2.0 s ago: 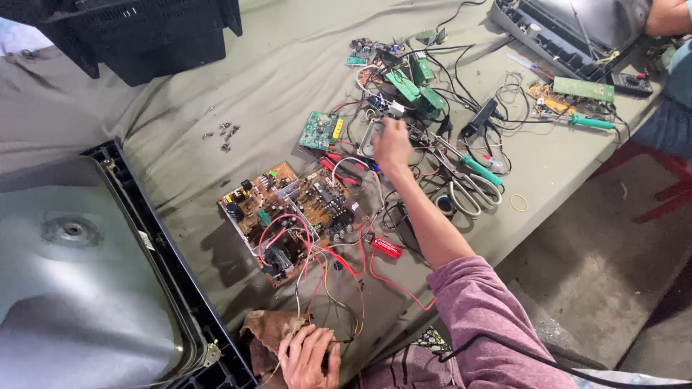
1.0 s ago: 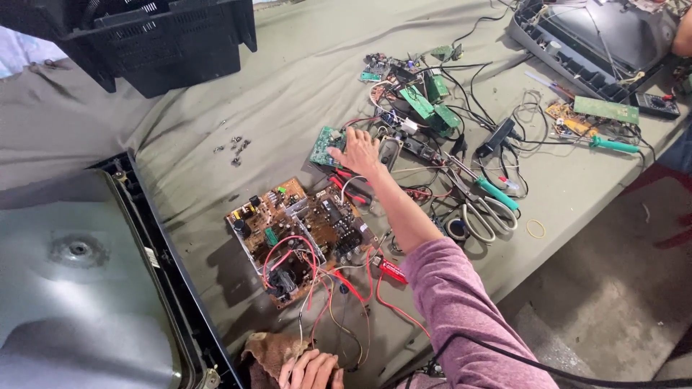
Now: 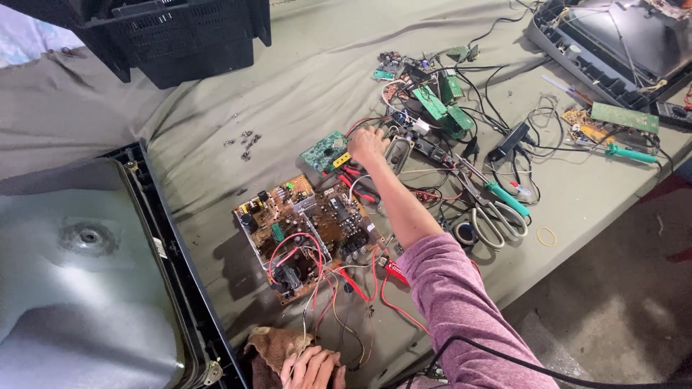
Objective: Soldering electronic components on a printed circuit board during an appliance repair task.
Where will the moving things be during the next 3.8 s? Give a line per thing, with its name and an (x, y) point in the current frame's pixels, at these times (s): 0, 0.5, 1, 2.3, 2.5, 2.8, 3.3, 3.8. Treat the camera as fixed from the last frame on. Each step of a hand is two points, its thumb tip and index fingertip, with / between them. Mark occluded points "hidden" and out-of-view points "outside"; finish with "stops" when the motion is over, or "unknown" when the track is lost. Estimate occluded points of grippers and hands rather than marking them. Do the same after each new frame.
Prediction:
green circuit board with yellow ports: (327, 153) (321, 158) (316, 160) (317, 146) (320, 133) (341, 142) (338, 304) (347, 337)
left hand: (341, 363)/(338, 357) (342, 364)/(339, 358) (340, 363)/(337, 355) (342, 361)/(338, 353) (342, 361)/(338, 351) (344, 385)/(344, 369) (328, 372)/(316, 301) (360, 374)/(335, 332)
right hand: (357, 142)/(362, 141) (342, 145)/(350, 140) (300, 156)/(324, 126) (294, 142)/(324, 118) (303, 116)/(328, 107) (360, 108)/(324, 121) (349, 311)/(342, 229) (338, 368)/(338, 289)

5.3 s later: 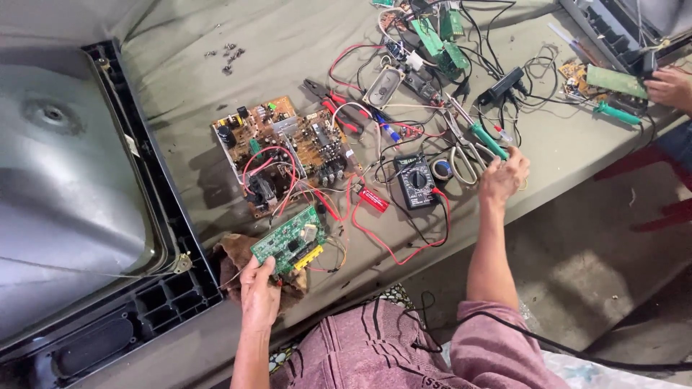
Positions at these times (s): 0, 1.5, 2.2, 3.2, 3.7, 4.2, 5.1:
green circuit board with yellow ports: (290, 242) (289, 234) (292, 228) stops
soldering iron with teal handle: (477, 130) (503, 100) (515, 43) (375, 103) (357, 122) stops
large scissors with pale handles: (463, 151) (463, 151) (463, 151) (463, 151) (447, 170) (488, 194) (515, 157)
left hand: (268, 261)/(259, 256) (266, 248)/(260, 240) (269, 241)/(262, 234) (264, 246)/(261, 234) (263, 247)/(261, 235) (271, 242)/(259, 236) (265, 242)/(264, 229)
right hand: (500, 159)/(507, 150) (516, 133)/(515, 128) (516, 83)/(521, 72) (408, 113)/(402, 106) (452, 181)/(463, 155) (502, 212)/(502, 185) (418, 145)/(427, 135)

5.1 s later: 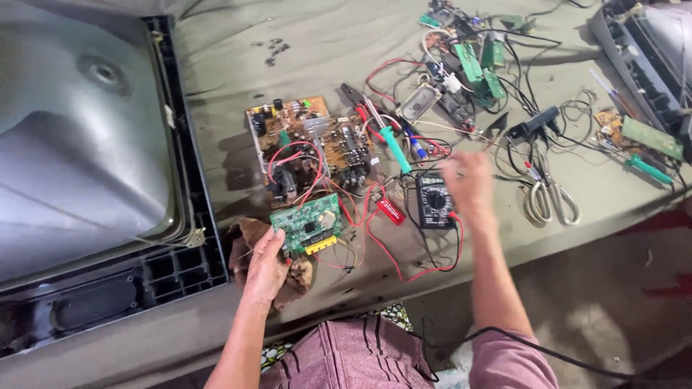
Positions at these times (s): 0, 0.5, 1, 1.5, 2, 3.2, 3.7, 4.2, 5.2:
soldering iron with teal handle: (386, 133) (393, 138) (403, 185) (375, 204) (367, 209) (372, 204) (371, 204) (368, 203) (375, 203)
left hand: (278, 232)/(279, 220) (274, 238)/(275, 227) (275, 235)/(272, 227) stops
right hand: (445, 164)/(456, 156) (424, 155)/(426, 148) (464, 178)/(456, 176) (427, 188)/(418, 191) (414, 187)/(405, 190) (422, 186)/(412, 188) (420, 184)/(411, 185) (416, 183)/(407, 187) (425, 183)/(416, 186)

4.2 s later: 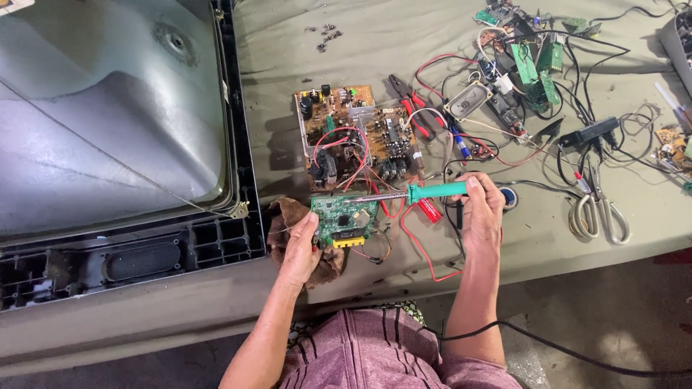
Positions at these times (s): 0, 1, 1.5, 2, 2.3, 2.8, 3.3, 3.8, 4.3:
soldering iron with teal handle: (413, 193) (420, 195) (420, 194) (419, 194) (431, 194) (429, 196) (429, 199) stops
right hand: (468, 178)/(457, 181) (477, 179)/(467, 182) (478, 179)/(467, 182) (476, 179)/(465, 182) (489, 180)/(478, 183) (485, 180)/(476, 184) (484, 181)/(476, 185) (484, 183)/(475, 187) (479, 182)/(469, 187)

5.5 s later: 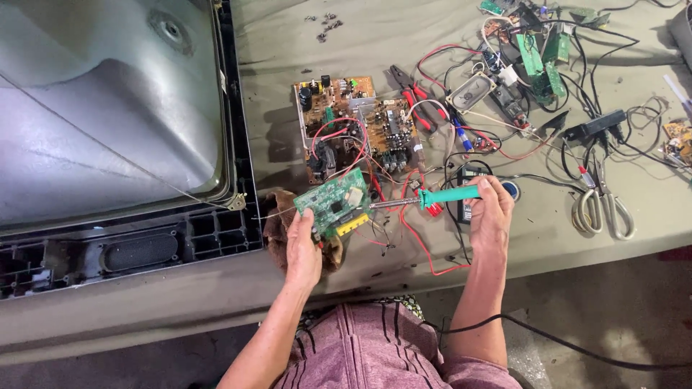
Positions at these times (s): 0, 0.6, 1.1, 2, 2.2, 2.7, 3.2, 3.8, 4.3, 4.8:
green circuit board with yellow ports: (333, 204) (348, 205) (349, 210) (349, 212) (348, 212) (347, 211) (345, 210) (343, 207) (347, 201) (323, 185)
soldering iron with teal handle: (425, 198) (399, 202) (391, 207) (387, 202) (387, 202) (384, 207) (388, 205) (398, 193) (415, 187) (397, 177)
left hand: (309, 212)/(302, 210) (326, 201)/(321, 198) (322, 205)/(320, 203) (320, 205)/(317, 204) (317, 207)/(318, 204) (316, 207)/(316, 205) (316, 208)/(315, 205) (311, 204)/(308, 202) (312, 179)/(315, 176) (287, 176)/(286, 173)
right hand: (483, 180)/(470, 186) (454, 182)/(443, 186) (443, 185)/(432, 190) (436, 179)/(426, 184) (436, 180)/(427, 185) (433, 182)/(424, 187) (437, 182)/(428, 188) (453, 176)/(443, 182) (475, 170)/(461, 174) (459, 171)/(452, 172)

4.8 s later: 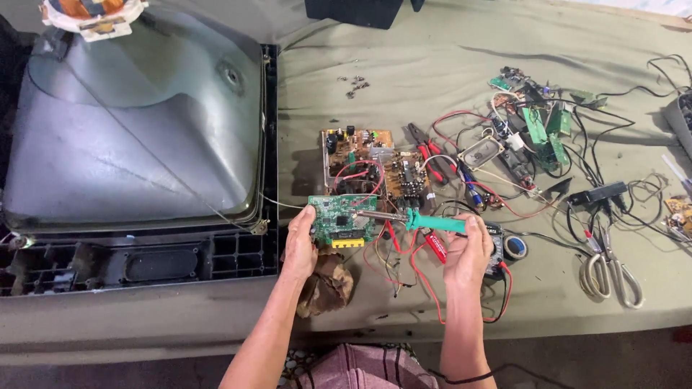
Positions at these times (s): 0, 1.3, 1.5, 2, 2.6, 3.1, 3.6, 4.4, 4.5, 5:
green circuit board with yellow ports: (342, 220) (341, 230) (340, 230) (337, 229) (339, 231) stops
soldering iron with teal handle: (412, 219) (407, 236) (406, 234) (413, 222) (405, 216) (408, 220) (414, 222) (421, 225) stops
left hand: (310, 208)/(308, 207) (309, 219)/(310, 212) (308, 220)/(308, 214) (309, 220)/(306, 215) (309, 222)/(306, 215) stops
right hand: (471, 219)/(464, 219) (465, 245)/(456, 245) (464, 244)/(457, 243) (472, 227)/(463, 226) (464, 211)/(454, 212) (469, 218)/(459, 219) (474, 218)/(463, 222) (482, 226)/(471, 229) stops

